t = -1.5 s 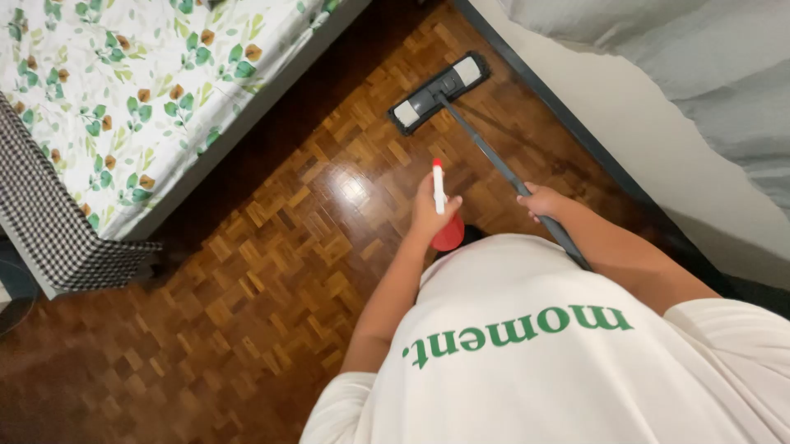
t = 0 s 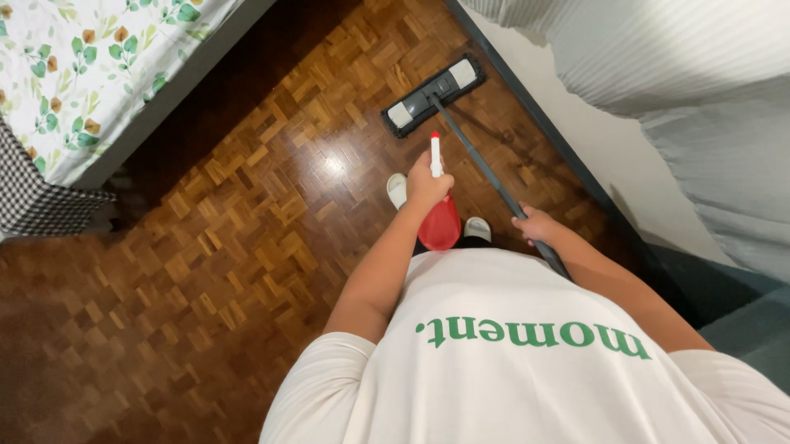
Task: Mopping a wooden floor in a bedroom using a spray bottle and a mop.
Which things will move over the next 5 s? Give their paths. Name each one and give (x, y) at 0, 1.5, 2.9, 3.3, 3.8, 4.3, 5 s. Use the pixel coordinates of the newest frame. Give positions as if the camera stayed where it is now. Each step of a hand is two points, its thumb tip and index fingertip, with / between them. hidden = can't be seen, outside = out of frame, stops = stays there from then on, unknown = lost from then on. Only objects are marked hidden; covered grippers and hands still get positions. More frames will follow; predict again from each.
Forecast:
gray flat mop: (475, 155) (421, 38) (456, 90) (469, 121) (452, 108) (435, 51) (438, 67)
red spray bottle with white nozzle: (438, 203) (349, 129) (402, 177) (421, 192) (420, 205) (434, 196) (460, 230)
left hand: (449, 183)/(444, 165) (356, 118)/(344, 93) (410, 166)/(396, 139) (429, 180)/(418, 154) (425, 189)/(409, 167) (427, 179)/(406, 171) (454, 211)/(439, 207)
right hand: (511, 220)/(521, 207) (439, 69)/(446, 70) (499, 142)/(507, 128) (524, 184)/(530, 165) (500, 156)/(505, 141) (473, 83)/(476, 69) (489, 92)/(482, 84)

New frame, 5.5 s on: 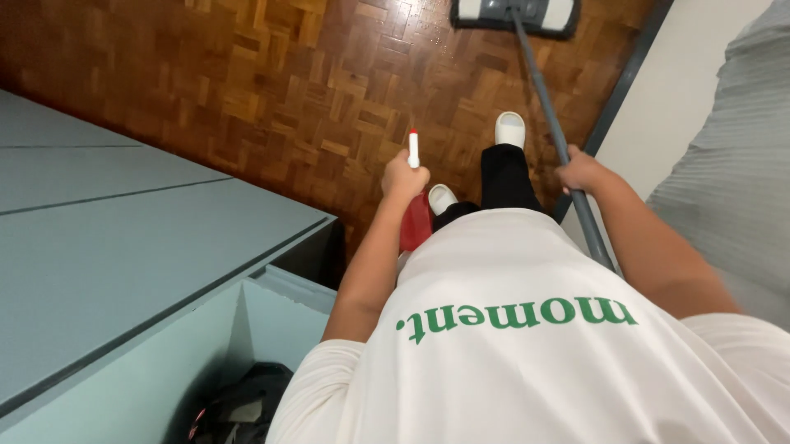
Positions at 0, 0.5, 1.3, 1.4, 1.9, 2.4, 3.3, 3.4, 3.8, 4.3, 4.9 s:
gray flat mop: (543, 96) (493, 110) outside outside outside (452, 12) (436, 99) (431, 90) (396, 34) outside (386, 63)
red spray bottle with white nozzle: (415, 197) (414, 204) (420, 144) (423, 141) (427, 135) (421, 160) (398, 206) (397, 200) (389, 162) (376, 147) (383, 183)
left hand: (419, 177)/(414, 158) (420, 187)/(414, 164) (422, 126)/(413, 107) (425, 124)/(411, 100) (425, 123)/(406, 96) (426, 145)/(405, 117) (404, 192)/(389, 167) (403, 186)/(388, 162) (391, 146)/(374, 124) (371, 134)/(352, 113) (375, 167)/(360, 158)
right hand: (559, 175)/(565, 159) (523, 188)/(526, 175) (483, 37)/(491, 27) (478, 27)/(488, 18) outside (488, 72)/(493, 51) (485, 170)/(492, 143) (475, 149)/(483, 132) (434, 88)/(436, 63) (395, 19)/(399, 13) (462, 111)/(451, 76)

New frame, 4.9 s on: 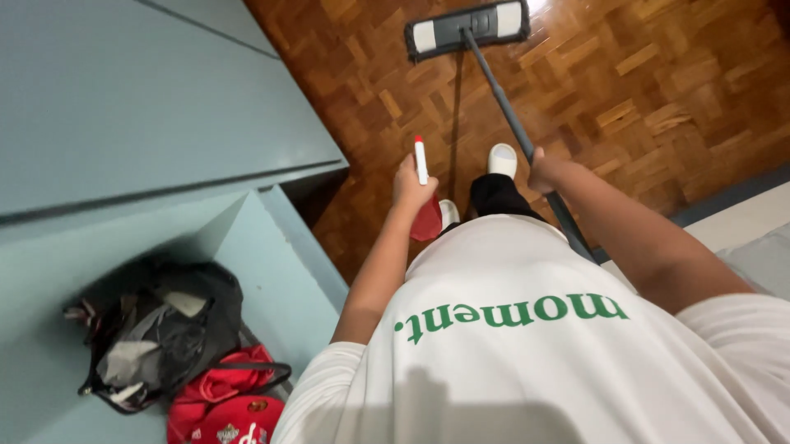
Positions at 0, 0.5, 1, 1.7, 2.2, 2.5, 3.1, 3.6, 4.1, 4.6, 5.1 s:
gray flat mop: (504, 104) (477, 151) (464, 165) (451, 124) (418, 52) (399, 23) (402, 55) (432, 140) (436, 148) (439, 145) (434, 179)
red spray bottle with white nozzle: (425, 197) (402, 233) (392, 247) (393, 222) (388, 203) (398, 210) (411, 219) (440, 266) (441, 269) (430, 277) (435, 299)
left hand: (428, 181)/(421, 162) (406, 220)/(398, 200) (399, 234)/(396, 212) (400, 210)/(389, 188) (388, 184)/(376, 169) (396, 191)/(379, 180) (412, 204)/(397, 199) (439, 250)/(421, 234) (445, 255)/(424, 236) (426, 264)/(401, 249) (430, 290)/(408, 283)
right hand: (530, 193)/(542, 156) (508, 250)/(512, 206) (505, 266)/(501, 219) (488, 195)/(491, 171) (440, 86)/(446, 68) (413, 49)/(419, 39) (424, 88)/(422, 68) (492, 187)/(477, 158) (490, 194)/(486, 166) (486, 180)/(482, 166) (433, 231)/(444, 210)

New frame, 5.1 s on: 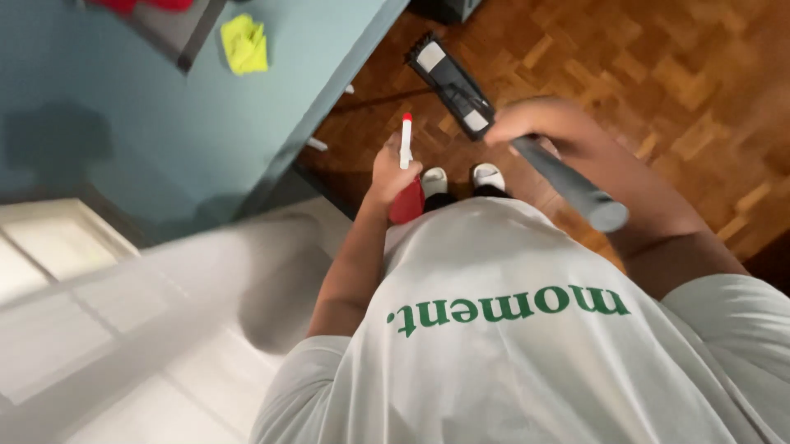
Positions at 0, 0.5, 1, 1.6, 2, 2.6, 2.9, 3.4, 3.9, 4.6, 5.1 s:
gray flat mop: (506, 133) (326, 158) stops
red spray bottle with white nozzle: (405, 176) (396, 143) (342, 156) (230, 112) (217, 88) (221, 61) (212, 49) (211, 34) (212, 29) (223, 20) (229, 24)
yellow-green cleaning cloth: (244, 44) (244, 44) (244, 44) (244, 44) (246, 35) (298, 75) (284, 56) (278, 42) (256, 31) (252, 19) (255, 23)
left hand: (416, 168)/(409, 141) (407, 128)/(386, 115) (354, 140)/(314, 127) (221, 85)/(188, 87) (213, 62)/(181, 67) (218, 39)/(194, 41) (213, 24)/(189, 29) (218, 5)/(191, 11) outside/(201, 9) outside outside
right hand: (492, 148)/(514, 152) (407, 155)/(395, 134) (361, 170)/(341, 145) (234, 106)/(213, 73) (249, 68)/(238, 38) (306, 87)/(288, 68) (288, 68)/(278, 47) (277, 63)/(270, 39) (248, 34)/(249, 13) outside (267, 13)/(262, 6)

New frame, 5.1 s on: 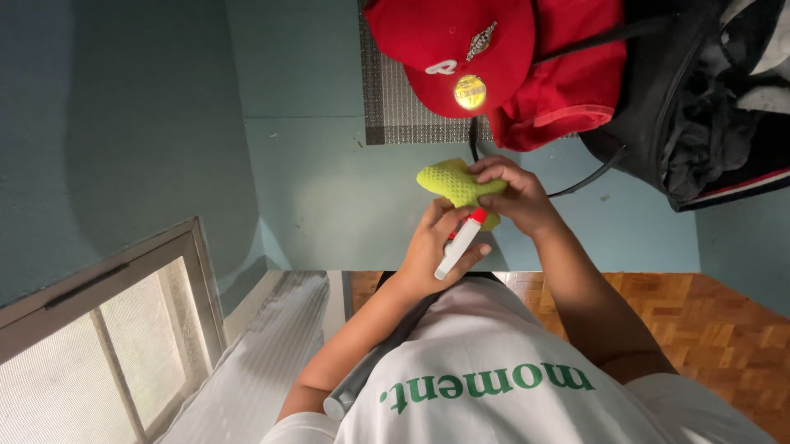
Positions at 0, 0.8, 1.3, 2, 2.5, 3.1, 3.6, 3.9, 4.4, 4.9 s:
gray flat mop: (404, 326) (404, 326) (404, 326) (404, 326) (404, 326) (404, 326) (404, 326) (404, 326) (404, 326) (400, 343)
red spray bottle with white nozzle: (458, 247) (453, 235) (453, 224) (458, 234) (463, 251) (425, 286) (400, 313) (378, 328) (361, 319) (391, 323)
yellow-green cleaning cloth: (460, 187) (456, 168) (459, 163) (466, 170) (473, 180) (474, 193) (465, 224) (419, 229) (372, 205) (372, 205)
left hand: (491, 249)/(477, 209) (484, 229)/(475, 195) (487, 219)/(475, 186) (494, 231)/(481, 196) (497, 248)/(487, 213) (457, 283)/(434, 248) (422, 312)/(400, 279) (394, 316)/(370, 291) (371, 304)/(348, 286) (408, 311)/(381, 282)
right hand: (478, 204)/(479, 184) (472, 175)/(466, 167) (470, 174)/(468, 160) (477, 178)/(473, 160) (485, 194)/(484, 170) (475, 201)/(485, 181) (467, 233)/(480, 216) (434, 243)/(432, 216) (398, 217)/(409, 197) (413, 270)/(418, 257)

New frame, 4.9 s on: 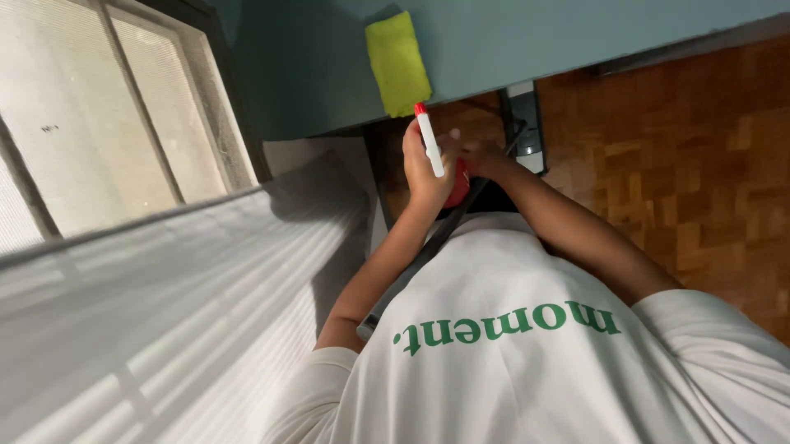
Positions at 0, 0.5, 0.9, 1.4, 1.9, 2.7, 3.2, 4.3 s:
gray flat mop: (457, 212) (482, 237) (550, 250) (543, 286) (555, 317) (616, 337) (617, 330) (661, 362)
red spray bottle with white nozzle: (442, 159) (497, 191) (483, 244) (474, 312) (492, 335) (553, 366) (570, 379) (560, 362)
left hand: (458, 131)/(423, 117) (518, 170)/(485, 147) (502, 225)/(475, 200) (496, 300)/(482, 271) (518, 327)/(506, 299) (570, 342)/(562, 332) (593, 358)/(583, 349) (581, 345)/(563, 327)
right hand: (456, 151)/(459, 142) (480, 187)/(491, 197) (539, 205)/(536, 204) (532, 297)/(539, 282) (536, 346)/(549, 323) (607, 352)/(603, 328) (606, 344)/(605, 323) (642, 334)/(637, 330)

